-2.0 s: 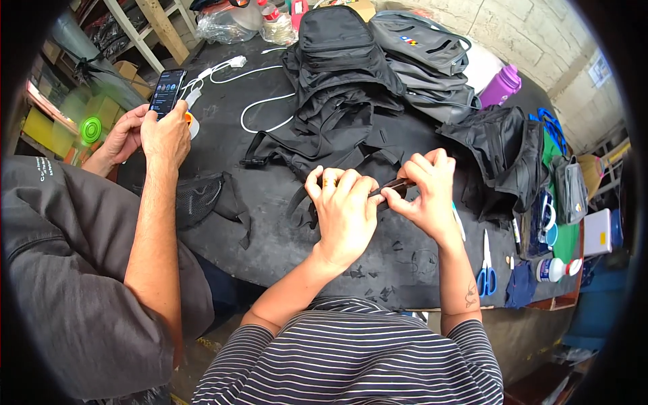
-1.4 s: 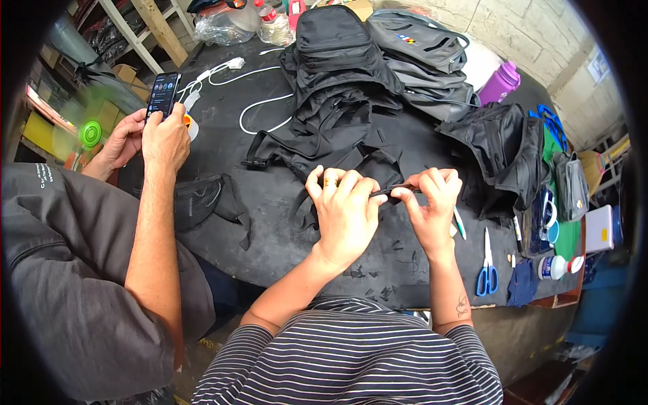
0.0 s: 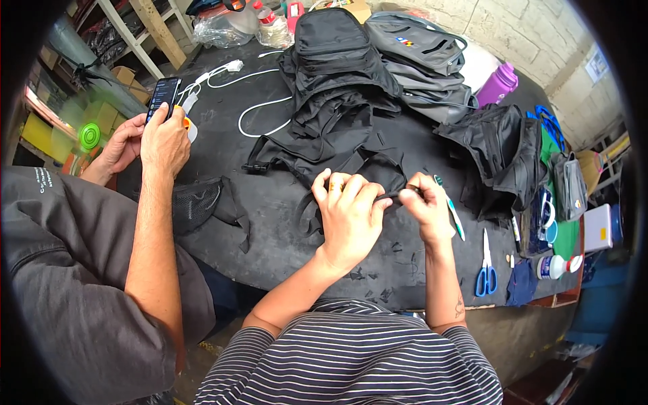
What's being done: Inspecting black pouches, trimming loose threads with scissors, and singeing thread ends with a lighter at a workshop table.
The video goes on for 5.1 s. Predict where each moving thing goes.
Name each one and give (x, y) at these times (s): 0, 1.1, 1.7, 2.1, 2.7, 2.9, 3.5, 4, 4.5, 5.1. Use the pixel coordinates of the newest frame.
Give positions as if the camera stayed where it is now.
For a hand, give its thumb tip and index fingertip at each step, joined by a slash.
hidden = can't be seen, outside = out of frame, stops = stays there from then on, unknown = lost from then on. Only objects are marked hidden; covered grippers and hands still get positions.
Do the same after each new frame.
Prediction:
green thread snips: (401, 192) (412, 204) (409, 192) (404, 186) (420, 177) (413, 175) (399, 168) (398, 168) (415, 160) (400, 167)
left hand: (385, 198)/(378, 195) (375, 172)/(378, 166) (371, 172)/(375, 163) (374, 170)/(378, 161) (372, 157)/(369, 145) (380, 180)/(369, 168) (383, 185)/(374, 171) (385, 184)/(377, 170) stops
right hand: (407, 192)/(413, 195) (380, 203)/(408, 180) (404, 198)/(412, 187) (403, 194)/(408, 183) (385, 187)/(420, 160) (385, 187)/(420, 154) (393, 177)/(409, 164) (392, 176)/(411, 163) (401, 173)/(416, 167) (398, 178)/(417, 162)

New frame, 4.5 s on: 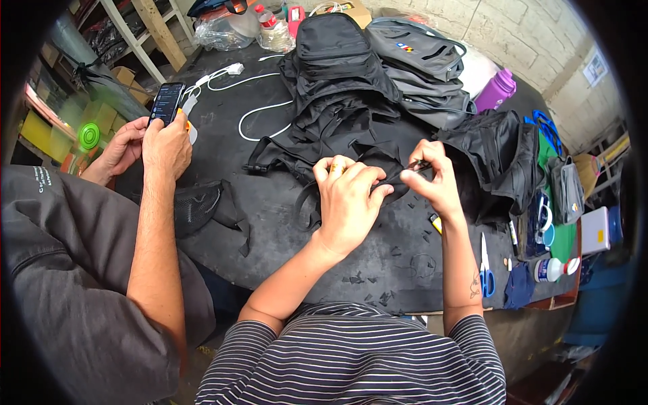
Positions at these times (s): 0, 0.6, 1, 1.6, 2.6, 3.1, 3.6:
green thread snips: (416, 166) (401, 173) (422, 161) (429, 189) (439, 221) (400, 221) (411, 241)
left hand: (389, 190)/(379, 178) (390, 190)/(381, 179) (391, 191)/(382, 180) (386, 185)/(378, 172) (389, 178)/(382, 166) (389, 177)/(382, 167) (385, 165)/(378, 159)
right hand: (402, 178)/(417, 173) (399, 183)/(418, 168) (413, 170)/(419, 170) (420, 197)/(425, 183) (417, 210)/(419, 214) (391, 201)/(397, 197) (391, 231)/(398, 230)

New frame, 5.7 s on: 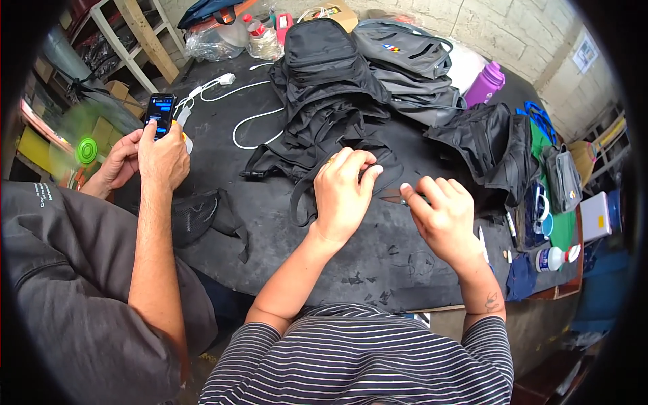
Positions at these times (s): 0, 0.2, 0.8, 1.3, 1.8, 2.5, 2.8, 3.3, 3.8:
black Yamaha leg pouch: (339, 166) (340, 166) (339, 165) (350, 179) (351, 186) (349, 182) (350, 182) (354, 188) (346, 186)
green thread snips: (397, 197) (402, 190) (403, 191) (430, 235) stops
yellow lighter: (442, 223) (442, 223) (442, 223) (442, 223) (439, 225) (433, 227) (426, 228) (417, 230) (423, 223)
left hand: (377, 169)/(369, 164) (378, 168)/(370, 164) (377, 175)/(371, 166) (381, 221)/(388, 193) (385, 239)/(411, 203) (379, 232)/(408, 193) (379, 231)/(408, 191) (383, 233)/(395, 206) (247, 204)/(241, 194)
right hand: (415, 204)/(411, 189) (419, 199)/(416, 185) (422, 198)/(417, 186) (418, 232)/(429, 220) (429, 224)/(432, 220) (394, 233)/(405, 228) unknown

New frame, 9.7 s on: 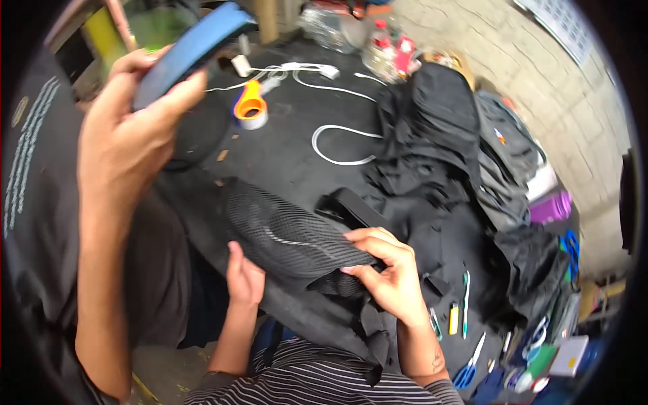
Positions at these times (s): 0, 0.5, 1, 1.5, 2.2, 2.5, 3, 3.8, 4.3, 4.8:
black Yamaha leg pouch: (423, 243) (423, 243) (423, 243) (423, 243) (423, 243) (407, 258) (410, 271) (444, 279) (406, 311) (422, 318)
black mesh waist bag: (289, 235) (245, 199) (257, 192) (272, 208) stops
left hand: (152, 227)/(165, 210) (206, 193)/(206, 186) (221, 180)/(218, 175) (237, 218)/(220, 208) (404, 272)/(407, 264) (380, 304)/(388, 275) (395, 311)/(412, 279) (376, 246)/(400, 235) (339, 257)/(393, 251) (372, 237)/(407, 252)
right hand: (345, 271)/(351, 251) (295, 225)/(302, 213) (295, 216)/(306, 186) (398, 304)/(398, 299) (437, 325)/(440, 323) (434, 316)/(439, 312) (429, 296)/(433, 291) (418, 358)/(417, 360) (482, 301)/(458, 284) (495, 318)/(484, 292)

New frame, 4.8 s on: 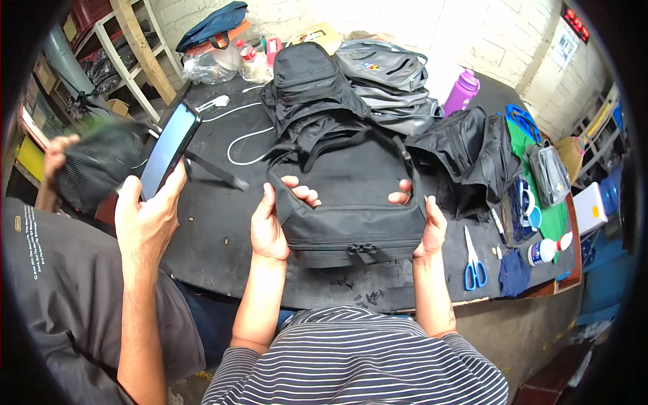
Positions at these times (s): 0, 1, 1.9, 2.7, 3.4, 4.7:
black Yamaha leg pouch: (350, 231) (351, 217) (345, 212) (342, 215) stops
left hand: (260, 186)/(289, 182) (254, 169)/(290, 155) (311, 203)/(303, 191) (310, 207)/(303, 196) (311, 206)/(301, 196) (306, 202)/(313, 197)
right hand: (432, 200)/(403, 185) (437, 179)/(425, 158) (320, 228)/(327, 196) unknown

